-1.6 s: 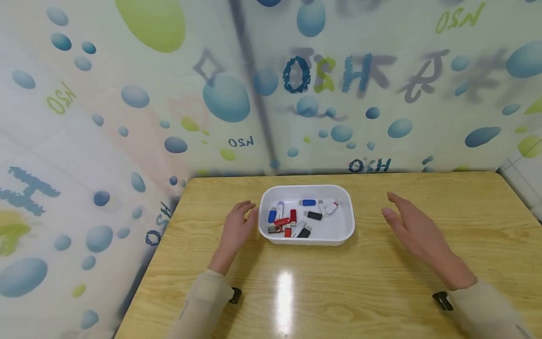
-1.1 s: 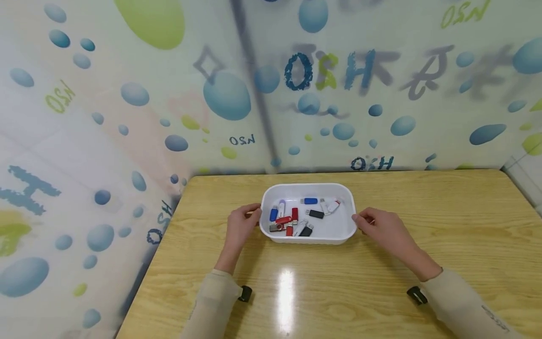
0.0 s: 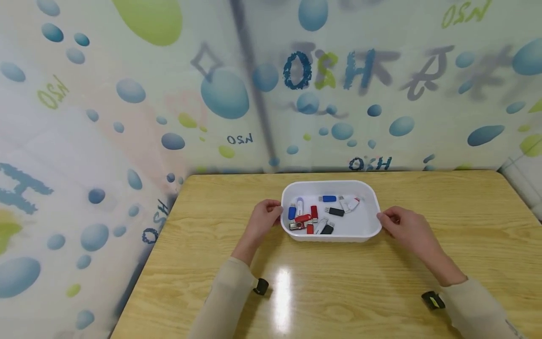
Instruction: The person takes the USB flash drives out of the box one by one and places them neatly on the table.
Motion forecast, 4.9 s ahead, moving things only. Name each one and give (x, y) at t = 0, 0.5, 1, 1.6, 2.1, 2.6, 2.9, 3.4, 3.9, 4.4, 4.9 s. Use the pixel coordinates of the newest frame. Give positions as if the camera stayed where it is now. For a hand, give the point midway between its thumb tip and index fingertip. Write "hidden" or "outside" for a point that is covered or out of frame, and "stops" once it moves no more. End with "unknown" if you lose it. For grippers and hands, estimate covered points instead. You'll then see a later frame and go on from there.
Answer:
black USB flash drive: (335, 211) (335, 212) (335, 212) (333, 211) (332, 210) (335, 208) (340, 208) (360, 219) (388, 233) (396, 241) (391, 246)
right hand: (375, 217) (376, 205) (333, 207) (325, 211) (326, 213) (327, 211) (332, 211) (352, 220) (380, 234) (387, 242) (385, 249)

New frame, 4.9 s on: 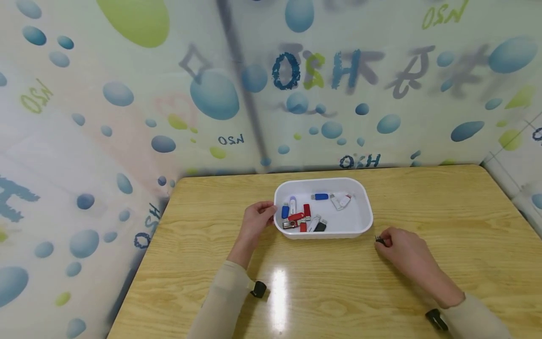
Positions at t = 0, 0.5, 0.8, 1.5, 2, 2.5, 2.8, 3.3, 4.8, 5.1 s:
white USB flash drive: (335, 202) (335, 202) (335, 202) (335, 202) (335, 202) hidden hidden hidden (355, 192) (367, 195)
right hand: (375, 244) (375, 247) (376, 246) (366, 205) (340, 191) (328, 192) (330, 194) (330, 198) (350, 196) (360, 199)

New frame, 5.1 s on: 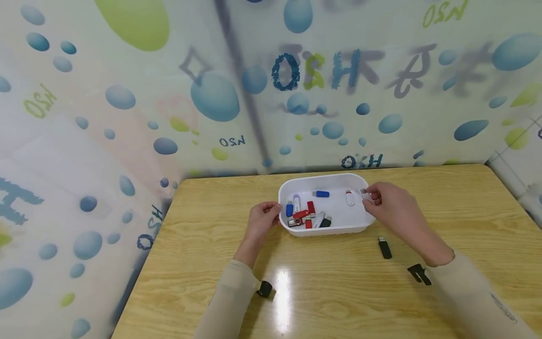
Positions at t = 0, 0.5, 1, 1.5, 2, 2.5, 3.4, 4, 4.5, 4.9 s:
white USB flash drive: (368, 196) (390, 207) (402, 225) (398, 235) (398, 242) (397, 243) (399, 248) stops
right hand: (362, 200) (384, 210) (395, 227) (393, 237) (393, 243) (393, 244) (394, 238) (367, 198) (344, 193) (341, 200)

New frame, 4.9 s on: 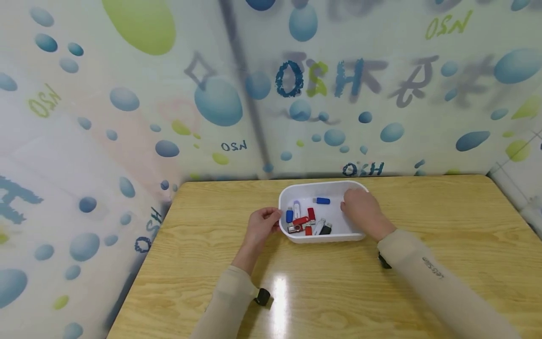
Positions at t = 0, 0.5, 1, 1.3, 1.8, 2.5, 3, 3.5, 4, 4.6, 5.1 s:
white and red USB flash drive: hidden hidden hidden hidden hidden (350, 200) (360, 200) (375, 199) (395, 201) (413, 222) (418, 238)
right hand: (342, 206) (341, 203) (342, 203) (342, 202) (342, 203) (346, 202) (353, 202) (368, 201) (388, 204) (406, 224) (412, 239)

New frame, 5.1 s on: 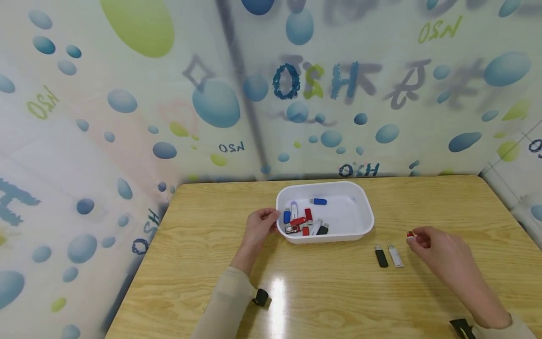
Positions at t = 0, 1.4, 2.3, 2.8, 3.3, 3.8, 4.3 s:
white and red USB flash drive: (412, 236) (409, 254) stops
right hand: (407, 238) (404, 249) (406, 250) (402, 236) (384, 224) (351, 219) (324, 220)

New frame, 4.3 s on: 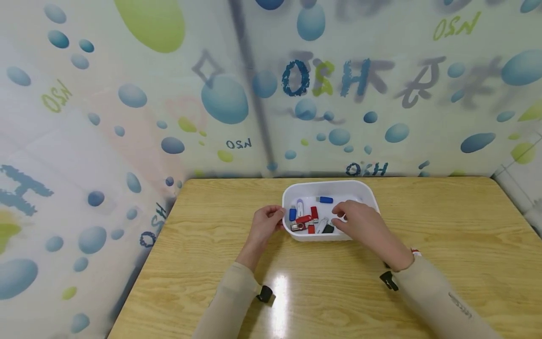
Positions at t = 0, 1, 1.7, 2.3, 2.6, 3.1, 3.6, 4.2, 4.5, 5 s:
black USB flash drive: (329, 229) hidden (334, 225) (335, 225) (335, 220) (339, 211) (348, 206) (369, 203) (386, 208) (419, 219)
right hand: (330, 219) (325, 227) (330, 219) (329, 220) (331, 221) (333, 215) (342, 210) (362, 209) (379, 212) (411, 222)

